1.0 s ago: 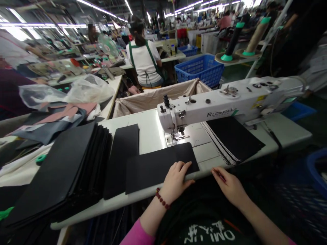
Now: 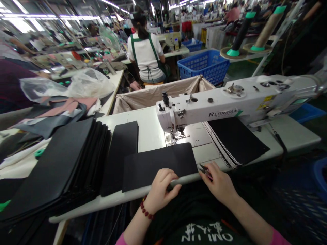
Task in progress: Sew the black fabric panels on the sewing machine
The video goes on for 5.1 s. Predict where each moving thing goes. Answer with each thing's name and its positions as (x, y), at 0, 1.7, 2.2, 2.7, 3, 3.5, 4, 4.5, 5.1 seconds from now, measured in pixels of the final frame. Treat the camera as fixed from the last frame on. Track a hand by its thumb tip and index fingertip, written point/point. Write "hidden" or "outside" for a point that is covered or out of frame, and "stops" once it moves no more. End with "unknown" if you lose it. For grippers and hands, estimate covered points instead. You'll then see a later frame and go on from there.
black fabric panel: (159, 167) (48, 169) (51, 167) stops
black fabric panel: (238, 140) (238, 140) (188, 176) (168, 187) (172, 184) (174, 183) (174, 182) (174, 180) (172, 167)
small thread snips: (206, 171) hidden (170, 220) (176, 151) stops
left hand: (179, 185)/(179, 179) (61, 191)/(64, 181) (171, 186)/(179, 174) (164, 167)/(165, 154) (170, 158)/(170, 146) (172, 155)/(172, 143) stops

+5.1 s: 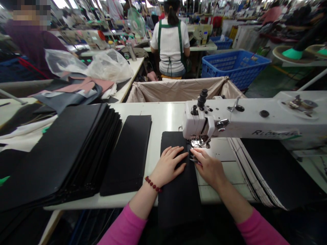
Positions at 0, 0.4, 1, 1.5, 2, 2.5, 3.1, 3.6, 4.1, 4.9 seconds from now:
black fabric panel: (179, 173) (179, 159) (178, 143) (176, 133) (175, 125) (175, 122) (175, 122) (172, 147) (175, 184) (188, 183)
small thread snips: (195, 160) (195, 160) (195, 161) (195, 161) (194, 161) (194, 161) (195, 160) (197, 160) (193, 167) (248, 217)
left hand: (185, 164)/(189, 154) (184, 164)/(188, 154) (183, 163)/(188, 154) (183, 163)/(187, 153) (183, 160)/(186, 149) (183, 159)/(185, 146) (183, 160)/(182, 143) (189, 188)/(185, 166) (180, 234)/(187, 224) (162, 192)/(172, 189)
right hand: (197, 161)/(192, 150) (198, 161)/(192, 150) (198, 161)/(192, 150) (198, 161)/(192, 150) (199, 161)/(192, 151) (199, 162)/(192, 151) (199, 161)/(192, 151) (201, 160)/(195, 152) (196, 169)/(188, 162) (239, 209)/(230, 196)

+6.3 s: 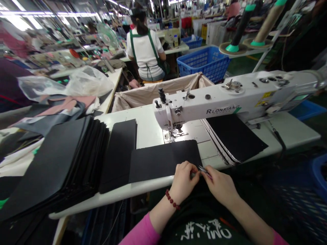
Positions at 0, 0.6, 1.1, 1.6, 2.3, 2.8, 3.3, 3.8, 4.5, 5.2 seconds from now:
black fabric panel: (165, 161) (168, 168) (182, 199) (122, 182) (50, 163) stops
black fabric panel: (236, 137) (236, 137) (236, 137) (236, 137) (223, 147) (166, 184) (166, 181) (169, 176) (169, 175) (170, 170)
small thread snips: (203, 170) (210, 175) (230, 156) (245, 162) (222, 191) (174, 163) (176, 148) stops
left hand: (198, 174)/(197, 174) (151, 188)/(156, 175) (120, 188)/(123, 189) unknown
right hand: (205, 173)/(207, 177) (209, 174)/(201, 170) (222, 160)/(222, 160) (235, 168)/(234, 151) (220, 189)/(208, 179) (173, 165)/(167, 162) (180, 148)/(174, 140) (178, 147)/(172, 138) stops

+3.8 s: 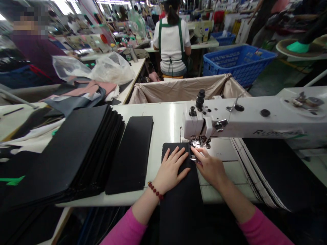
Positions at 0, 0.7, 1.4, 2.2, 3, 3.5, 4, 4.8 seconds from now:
black fabric panel: (180, 191) (181, 189) (181, 183) (180, 160) (178, 139) (176, 129) (176, 123) (175, 123)
left hand: (188, 169)/(190, 154) (189, 168)/(191, 154) (186, 166)/(190, 156) (184, 165)/(189, 158) (183, 164)/(188, 157) (185, 164)/(187, 153) (187, 159)/(186, 144) (186, 159)/(186, 144)

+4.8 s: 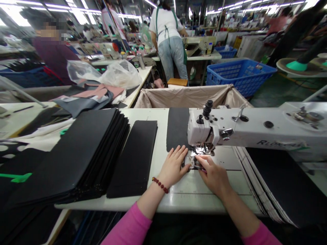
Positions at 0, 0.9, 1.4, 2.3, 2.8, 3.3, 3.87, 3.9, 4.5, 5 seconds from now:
black fabric panel: (180, 129) (177, 131) (175, 201) (171, 183) (172, 185) (172, 184) (174, 184) (176, 185) (195, 226) (51, 120)
small thread snips: (200, 167) (200, 166) (198, 174) (237, 226) (220, 219) (218, 213) (227, 215) (232, 215) (282, 210) hidden
left hand: (190, 165)/(190, 150) (190, 167)/(187, 152) outside (214, 211)/(216, 213) (213, 214)/(213, 216) (215, 218)/(213, 220) (179, 208)/(188, 195) (173, 205)/(182, 194) (132, 198)/(136, 198) outside
right hand: (202, 168)/(197, 156) (203, 168)/(198, 158) (202, 177)/(194, 166) (234, 228)/(233, 226) (224, 222)/(224, 223) (220, 217)/(221, 221) (225, 213)/(216, 205) (228, 212)/(220, 204) (264, 209)/(255, 203) unknown

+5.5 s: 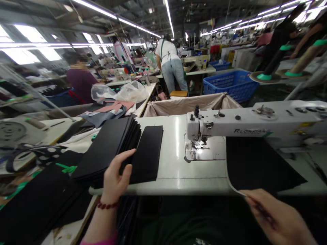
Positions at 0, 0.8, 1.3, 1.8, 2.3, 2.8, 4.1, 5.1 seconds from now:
black fabric panel: (231, 173) (181, 190) (186, 182) (186, 180) (186, 180) (185, 180) (184, 151) (181, 135)
left hand: (133, 165)/(135, 154) (182, 176)/(185, 168) (191, 159)/(192, 152) (192, 159)/(193, 150) unknown

